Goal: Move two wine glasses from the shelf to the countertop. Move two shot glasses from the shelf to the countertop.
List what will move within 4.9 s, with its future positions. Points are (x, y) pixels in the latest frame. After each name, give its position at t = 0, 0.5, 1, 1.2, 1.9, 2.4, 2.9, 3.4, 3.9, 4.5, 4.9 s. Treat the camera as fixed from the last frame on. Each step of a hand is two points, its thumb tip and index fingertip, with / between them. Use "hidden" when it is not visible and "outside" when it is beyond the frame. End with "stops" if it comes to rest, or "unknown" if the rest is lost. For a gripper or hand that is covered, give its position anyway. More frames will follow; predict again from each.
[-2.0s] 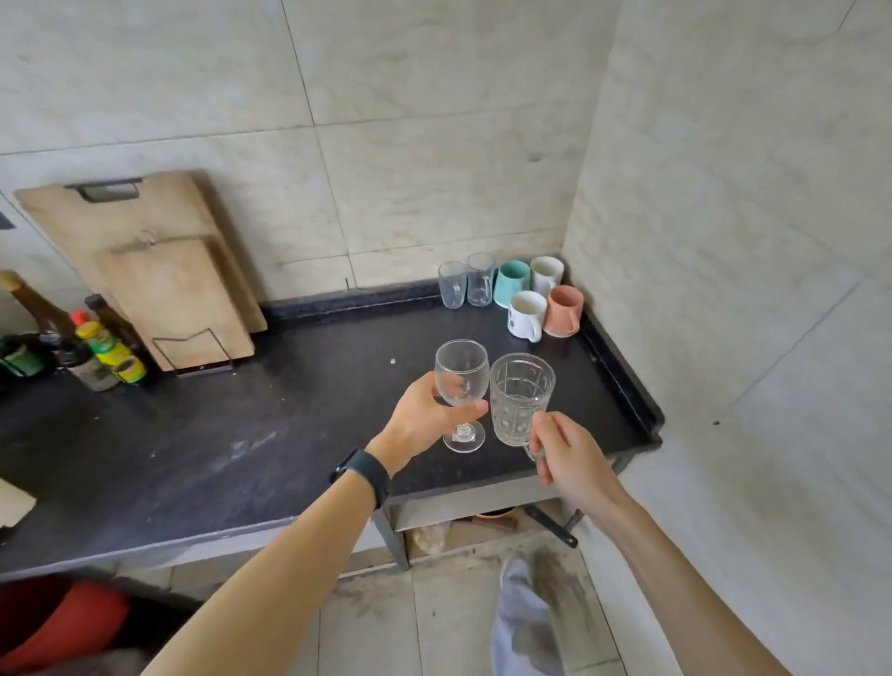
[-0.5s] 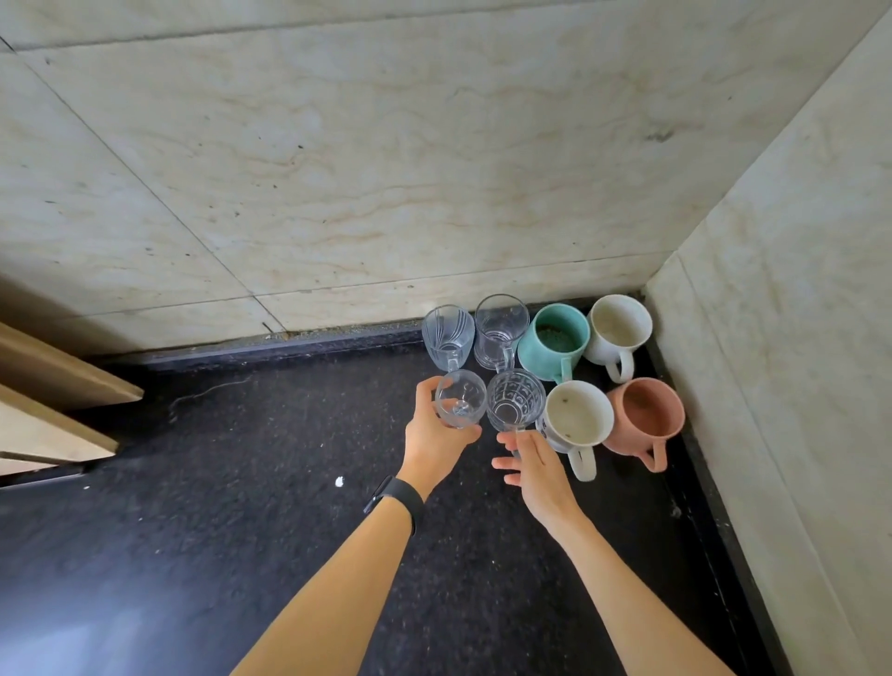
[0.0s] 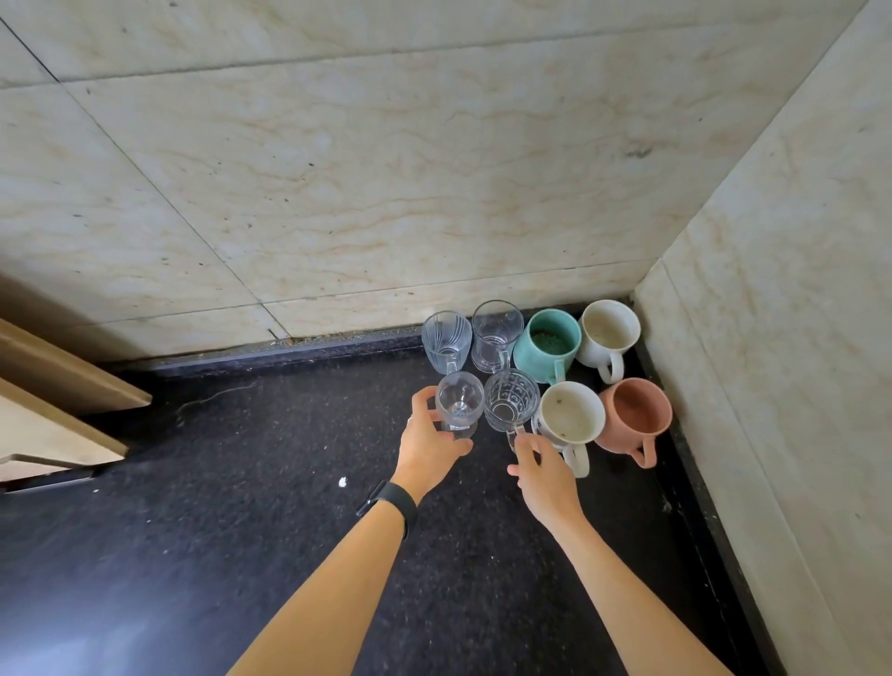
left hand: (470, 444)/(441, 393) (407, 500)/(397, 456) outside unknown
right hand: (515, 435)/(517, 432) (496, 497)/(482, 479) outside unknown

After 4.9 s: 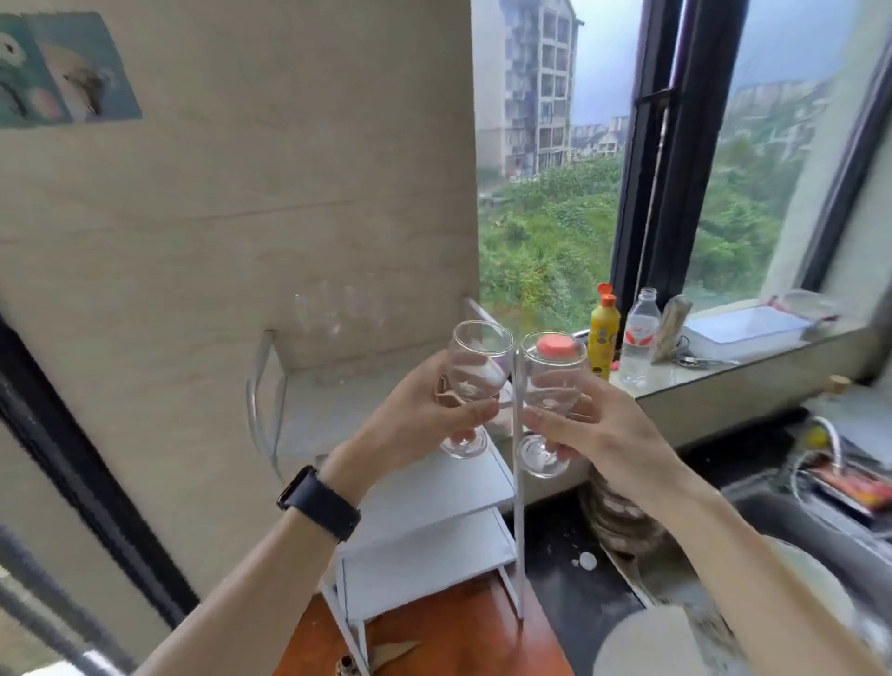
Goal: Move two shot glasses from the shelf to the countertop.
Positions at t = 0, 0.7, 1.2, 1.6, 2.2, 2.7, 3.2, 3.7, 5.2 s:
small stemmed glass: (474, 379) outside hidden hidden hidden hidden hidden outside outside
left hand: (489, 410)/(482, 371) outside unknown
right hand: (524, 413)/(528, 379) outside unknown

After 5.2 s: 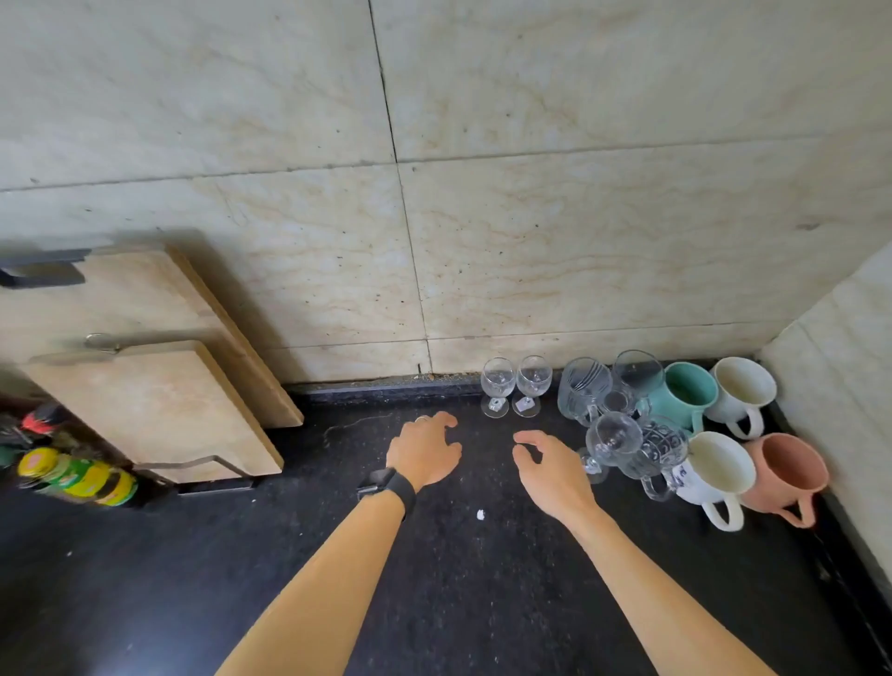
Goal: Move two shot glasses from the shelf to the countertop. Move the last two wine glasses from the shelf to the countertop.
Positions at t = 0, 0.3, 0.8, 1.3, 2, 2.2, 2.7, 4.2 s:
left hand: (457, 442)/(454, 419) (367, 462)/(364, 424) unknown
right hand: (516, 445)/(512, 433) (462, 429)/(445, 419) unknown

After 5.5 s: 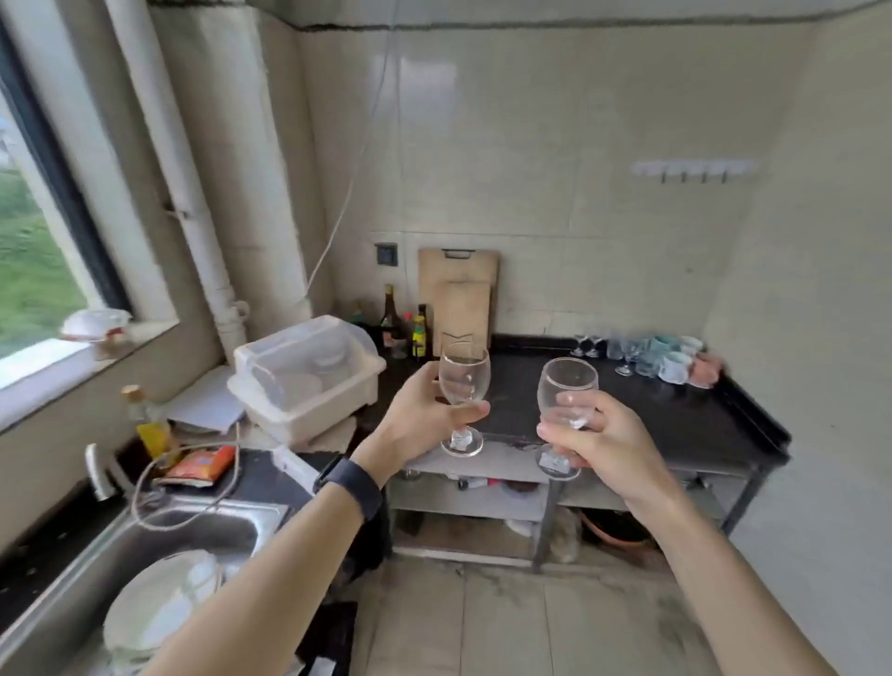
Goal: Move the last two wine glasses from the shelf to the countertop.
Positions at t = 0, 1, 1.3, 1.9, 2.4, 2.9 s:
small stemmed glass: (464, 390) (572, 353) (571, 354) (576, 344) stops
small stemmed glass: (564, 410) (626, 365) (622, 365) (605, 354) (600, 349) (598, 347)
left hand: (487, 407)/(467, 377) (584, 356)/(573, 347) (583, 356)/(569, 350) (586, 346)/(574, 341) (586, 348)/(578, 342) (588, 347)/(581, 341)
right hand: (538, 426)/(555, 401) (614, 366)/(623, 362) (609, 361)/(619, 365) (596, 350)/(605, 351) (591, 347)/(600, 345) (589, 346)/(598, 342)

